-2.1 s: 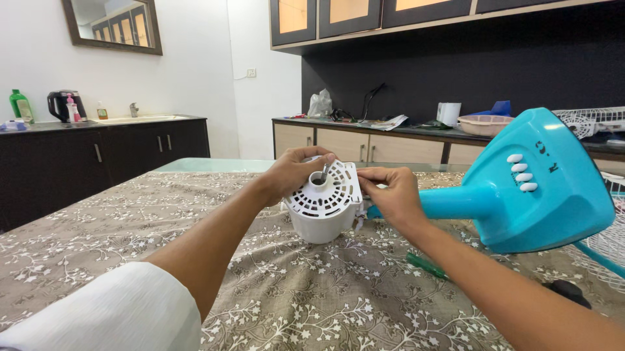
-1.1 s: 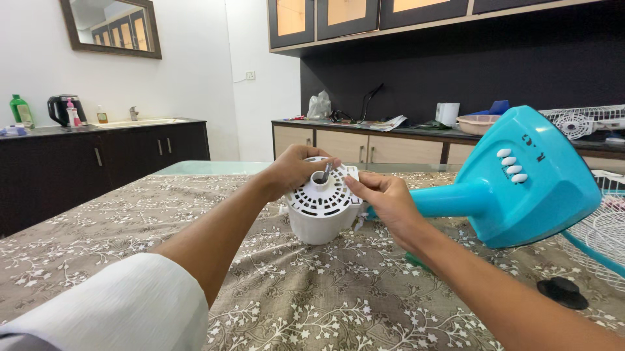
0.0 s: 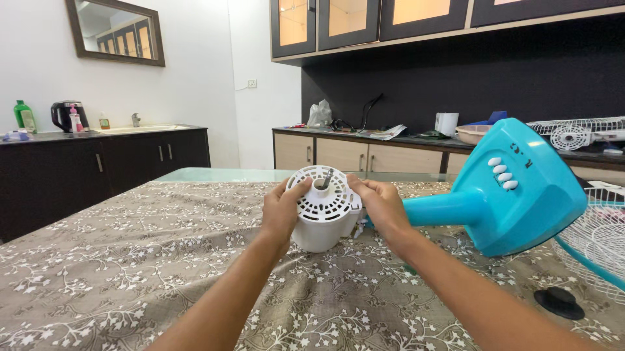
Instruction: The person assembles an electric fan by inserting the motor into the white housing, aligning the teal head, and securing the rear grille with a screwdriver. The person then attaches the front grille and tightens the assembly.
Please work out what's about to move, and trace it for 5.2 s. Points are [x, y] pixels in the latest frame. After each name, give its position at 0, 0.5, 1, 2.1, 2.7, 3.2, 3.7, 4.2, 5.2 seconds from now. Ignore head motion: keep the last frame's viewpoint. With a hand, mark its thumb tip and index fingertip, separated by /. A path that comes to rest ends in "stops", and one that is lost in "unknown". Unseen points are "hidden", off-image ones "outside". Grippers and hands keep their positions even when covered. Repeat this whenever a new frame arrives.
teal table fan with white motor housing: [445, 210] [449, 208] [448, 208] [446, 208] [449, 209] [448, 209] [446, 206] [448, 208] [458, 206]
left hand: [308, 181]/[311, 178] [306, 179]/[308, 177] [305, 180]/[308, 178] [296, 186]/[315, 190] [308, 202]/[308, 193] [309, 196]/[304, 190] [310, 190]/[294, 183] [309, 187]/[296, 182] [314, 187]/[303, 186]
right hand: [352, 178]/[344, 191] [352, 179]/[347, 186] [349, 179]/[350, 193] [354, 178]/[353, 183] [353, 180]/[353, 188] [359, 180]/[355, 191] [347, 193]/[343, 180] [349, 199]/[343, 183] [359, 185]/[351, 188]

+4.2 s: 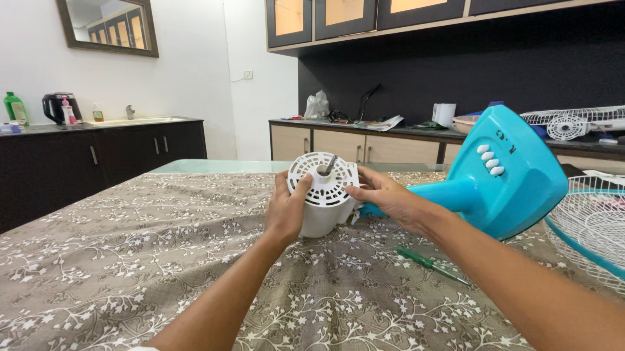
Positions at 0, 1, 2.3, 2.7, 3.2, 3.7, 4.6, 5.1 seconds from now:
left hand: [305, 176]/[293, 172] [310, 177]/[299, 175] [303, 183]/[294, 182] [301, 181]/[296, 185] [304, 181]/[298, 184] [304, 186]/[296, 184] [304, 184]/[298, 184] [307, 197]/[297, 186]
right hand: [345, 188]/[339, 172] [355, 174]/[348, 178] [349, 169]/[342, 177] [346, 170]/[340, 175] [353, 169]/[343, 179] [352, 171]/[341, 181] [352, 170]/[340, 175] [354, 186]/[344, 186]

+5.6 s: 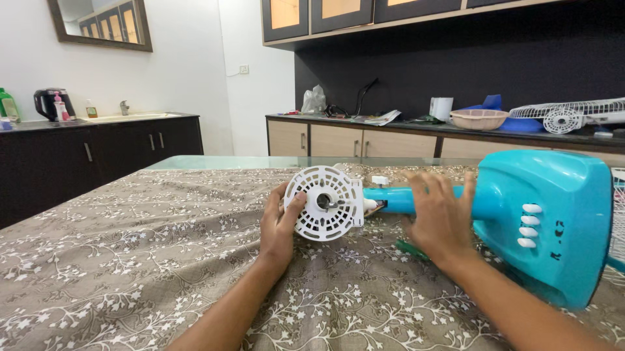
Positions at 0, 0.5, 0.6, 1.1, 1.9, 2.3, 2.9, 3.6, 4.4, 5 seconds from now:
teal table fan with white motor housing: [463, 200] [456, 190] [456, 189] [453, 197] [447, 194] [449, 193] [448, 194] [449, 195] [449, 194] [468, 193]
green-handled screwdriver: [420, 253] [420, 253] [420, 253] hidden hidden hidden hidden hidden [427, 256] [407, 183]
left hand: [300, 195]/[291, 183] [310, 203]/[306, 182] [316, 206]/[310, 180] [322, 225]/[318, 188] [347, 219]/[350, 203] [350, 219]/[348, 201] [351, 221]/[347, 202] [353, 222]/[351, 205] stops
right hand: [404, 219]/[409, 176] [408, 210]/[409, 176] [408, 209]/[410, 175] [380, 218]/[369, 197] [360, 220]/[356, 205] [359, 219]/[354, 217] [364, 218]/[354, 216] [364, 215]/[355, 222] [419, 259]/[437, 251] [400, 176]/[400, 180]

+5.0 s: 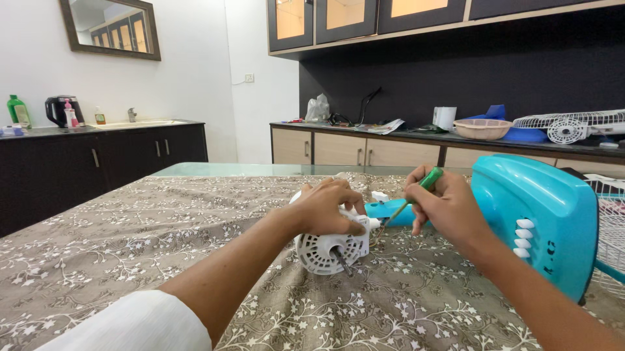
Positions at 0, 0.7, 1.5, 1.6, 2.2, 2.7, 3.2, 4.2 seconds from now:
teal table fan with white motor housing: [475, 206] [477, 207] [459, 205] [459, 206] [457, 206] [458, 206] [465, 200] [458, 208]
green-handled screwdriver: [413, 196] [403, 201] [384, 226] [385, 227] [380, 227] [369, 222] [375, 226] [389, 234]
right hand: [406, 188]/[406, 191] [396, 200]/[397, 202] [377, 233]/[388, 228] [376, 234]/[387, 231] [375, 232]/[383, 230] [370, 227]/[379, 223] [366, 218]/[376, 219] [386, 243]/[392, 233]

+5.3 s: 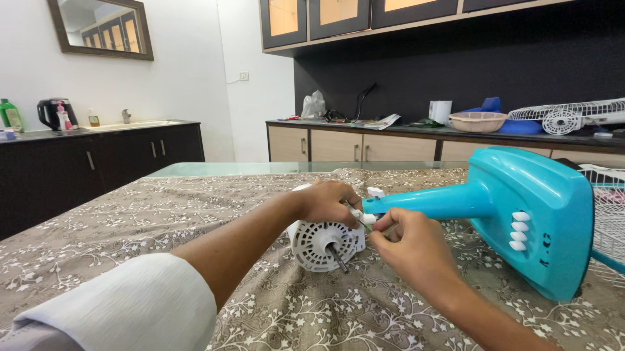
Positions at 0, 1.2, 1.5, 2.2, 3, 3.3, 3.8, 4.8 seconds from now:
green-handled screwdriver: [378, 232] [379, 236] [388, 232] [396, 236] [379, 227] [373, 226] [384, 229] [381, 231]
left hand: [352, 228]/[356, 217] [349, 228]/[355, 218] [353, 224]/[362, 206] [351, 226]/[329, 195] [345, 228]/[346, 202] [351, 216]/[345, 203] [359, 216]/[350, 203] [357, 216]/[332, 206]
right hand: [370, 233]/[378, 234] [366, 236]/[376, 230] [377, 231]/[378, 221] [362, 212]/[358, 225] [356, 218]/[352, 230] [355, 219]/[358, 229] [362, 230]/[357, 237] [353, 228]/[347, 229]

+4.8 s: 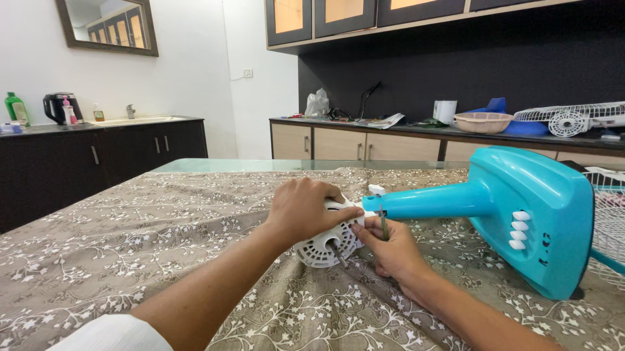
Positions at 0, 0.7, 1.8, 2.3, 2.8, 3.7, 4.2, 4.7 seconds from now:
green-handled screwdriver: [385, 232] [381, 232] [388, 224] [389, 229] [416, 217] [389, 239] [389, 223] [382, 213]
left hand: [361, 216]/[336, 206] [341, 225]/[331, 198] [310, 240]/[284, 204] [308, 253]/[283, 205] [300, 246]/[284, 207] [306, 251]/[284, 200] [306, 241]/[285, 202] [335, 227]/[305, 188]
right hand: [356, 228]/[351, 229] [355, 220]/[352, 234] [356, 225]/[360, 214] [363, 234]/[361, 212] [379, 222]/[379, 213] [359, 244]/[365, 229] [361, 219]/[362, 211] [356, 219]/[347, 199]

